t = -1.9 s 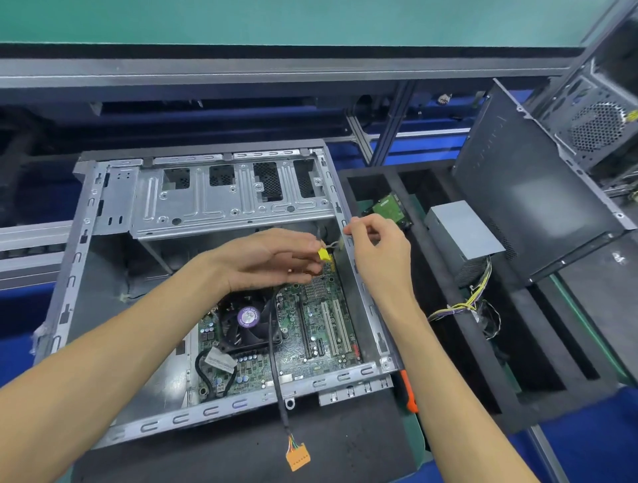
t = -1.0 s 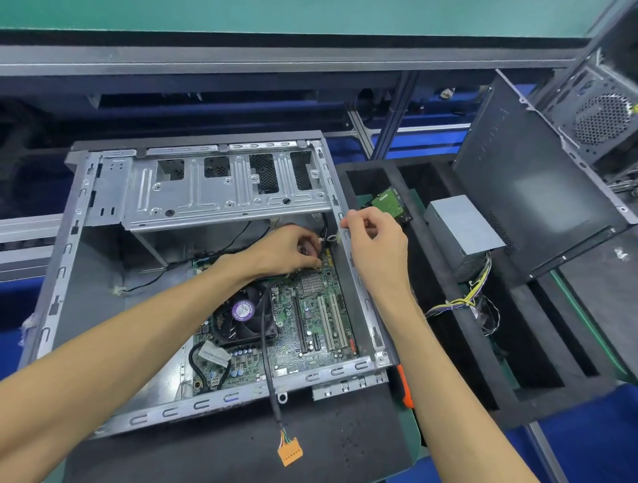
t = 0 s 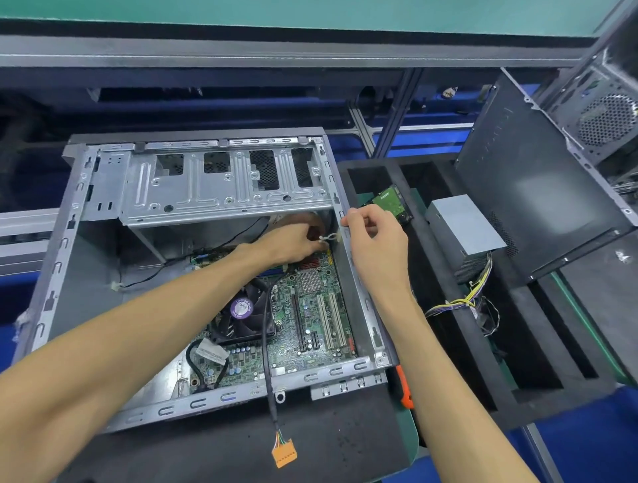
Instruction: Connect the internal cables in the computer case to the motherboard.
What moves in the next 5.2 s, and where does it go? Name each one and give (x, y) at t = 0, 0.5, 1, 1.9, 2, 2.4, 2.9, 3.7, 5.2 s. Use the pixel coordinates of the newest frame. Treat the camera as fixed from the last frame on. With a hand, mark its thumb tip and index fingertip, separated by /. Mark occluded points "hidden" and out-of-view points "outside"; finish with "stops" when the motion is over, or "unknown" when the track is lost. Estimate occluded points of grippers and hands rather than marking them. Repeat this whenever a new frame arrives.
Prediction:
black cable with orange connector: (265, 364) (265, 364) (265, 364) (265, 364) (265, 364) (265, 364) (265, 364) (265, 364) (241, 242)
left hand: (328, 244)/(321, 238) (335, 246)/(329, 242) (335, 243)/(316, 257) (333, 245)/(321, 247) (333, 246)/(317, 249) (334, 245)/(326, 245) (333, 249)/(326, 244) (328, 243)/(321, 246) (255, 212)/(237, 262)
right hand: (352, 214)/(343, 225) (350, 212)/(343, 225) (351, 212)/(343, 225) (352, 210)/(342, 224) (351, 211)/(343, 224) (353, 211)/(343, 224) (353, 211)/(343, 224) (350, 211)/(344, 228) (265, 238)/(236, 223)

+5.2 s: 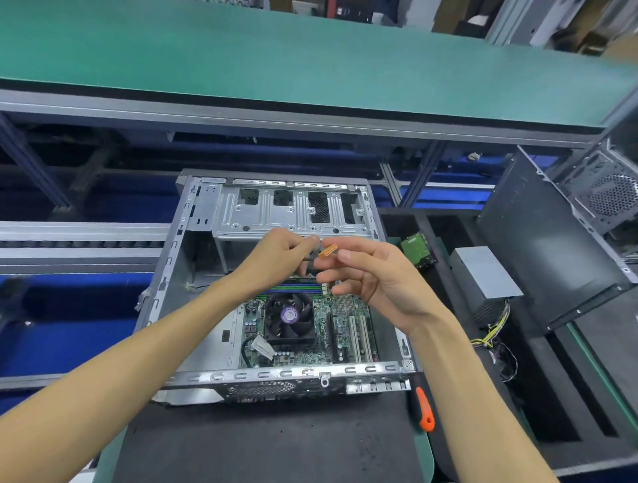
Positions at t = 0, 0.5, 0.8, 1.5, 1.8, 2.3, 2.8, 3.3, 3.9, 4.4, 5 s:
black cable with orange connector: (312, 256) (307, 240) (311, 212) (328, 216) (326, 215) (346, 289) (350, 293) (348, 300) (347, 300) (341, 305) (346, 301)
left hand: (316, 238)/(300, 273) (308, 209)/(293, 249) (312, 187)/(303, 210) (367, 236)/(375, 234) (367, 243)/(369, 243) (385, 329)/(378, 328) (386, 354)/(377, 347) (384, 356)/(377, 354) (384, 357)/(378, 354) (384, 362)/(379, 356) (385, 354)/(379, 347)
right hand: (335, 253)/(318, 240) (339, 237)/(328, 237) (375, 225)/(379, 221) (376, 239)/(394, 242) (376, 243)/(392, 251) (415, 310)/(404, 302) (422, 319)/(398, 308) stops

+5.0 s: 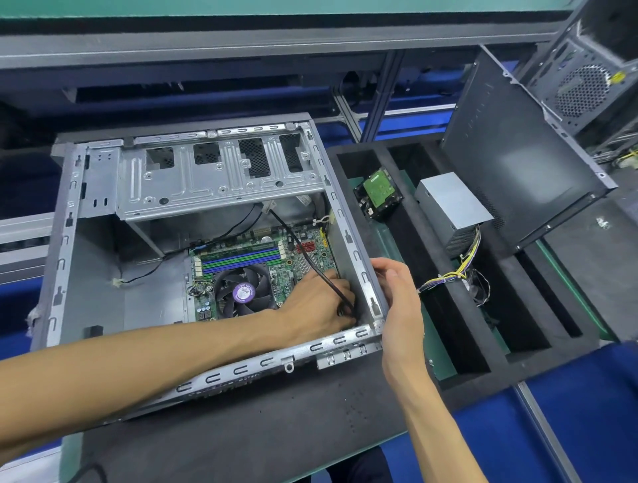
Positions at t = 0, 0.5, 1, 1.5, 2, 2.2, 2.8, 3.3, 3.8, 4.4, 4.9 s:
black cable with orange connector: (308, 261) (320, 247) (301, 265) (309, 259) (311, 258) (320, 250) (323, 249) (313, 261) (313, 258) (304, 258) (307, 258)

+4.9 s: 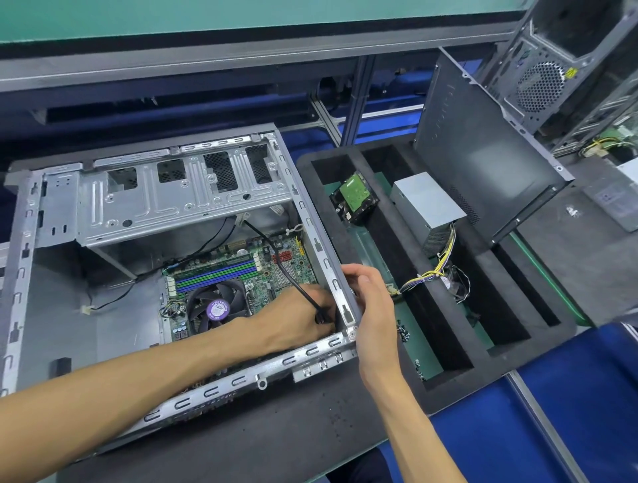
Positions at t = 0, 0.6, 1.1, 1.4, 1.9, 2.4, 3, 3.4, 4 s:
black cable with orange connector: (282, 269) (290, 265) (285, 268) (282, 267) (289, 266) (295, 261) (298, 254) (293, 261) (288, 266)

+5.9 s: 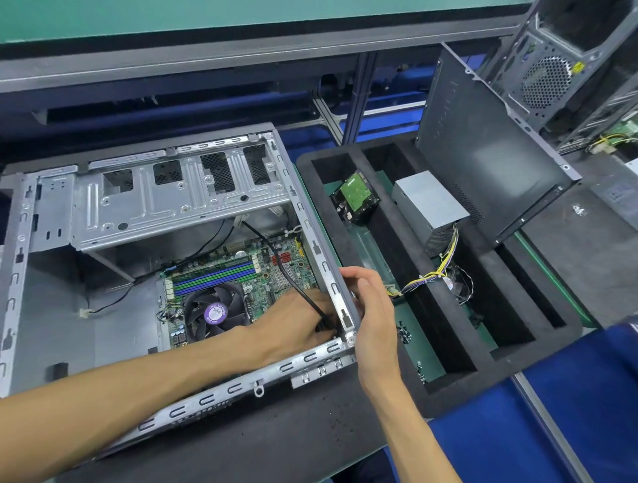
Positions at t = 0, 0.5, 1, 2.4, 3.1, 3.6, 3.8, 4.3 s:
black cable with orange connector: hidden (280, 269) (282, 268) (283, 270) (290, 266) (295, 259) (294, 261) (288, 265)

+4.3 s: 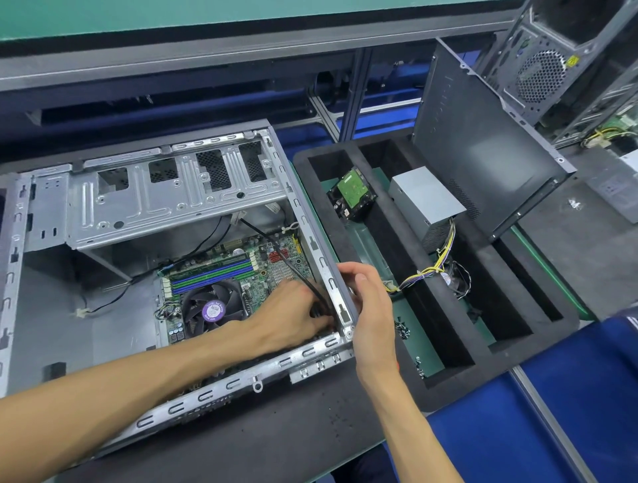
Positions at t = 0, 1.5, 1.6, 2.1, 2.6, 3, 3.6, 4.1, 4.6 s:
left hand: (337, 316)/(342, 300) (336, 319)/(335, 303) (331, 328)/(337, 309) (317, 317)/(326, 306) (337, 317)/(343, 301) (330, 317)/(326, 312) (319, 335)/(307, 329) (312, 321)/(309, 326) (305, 325)/(306, 325)

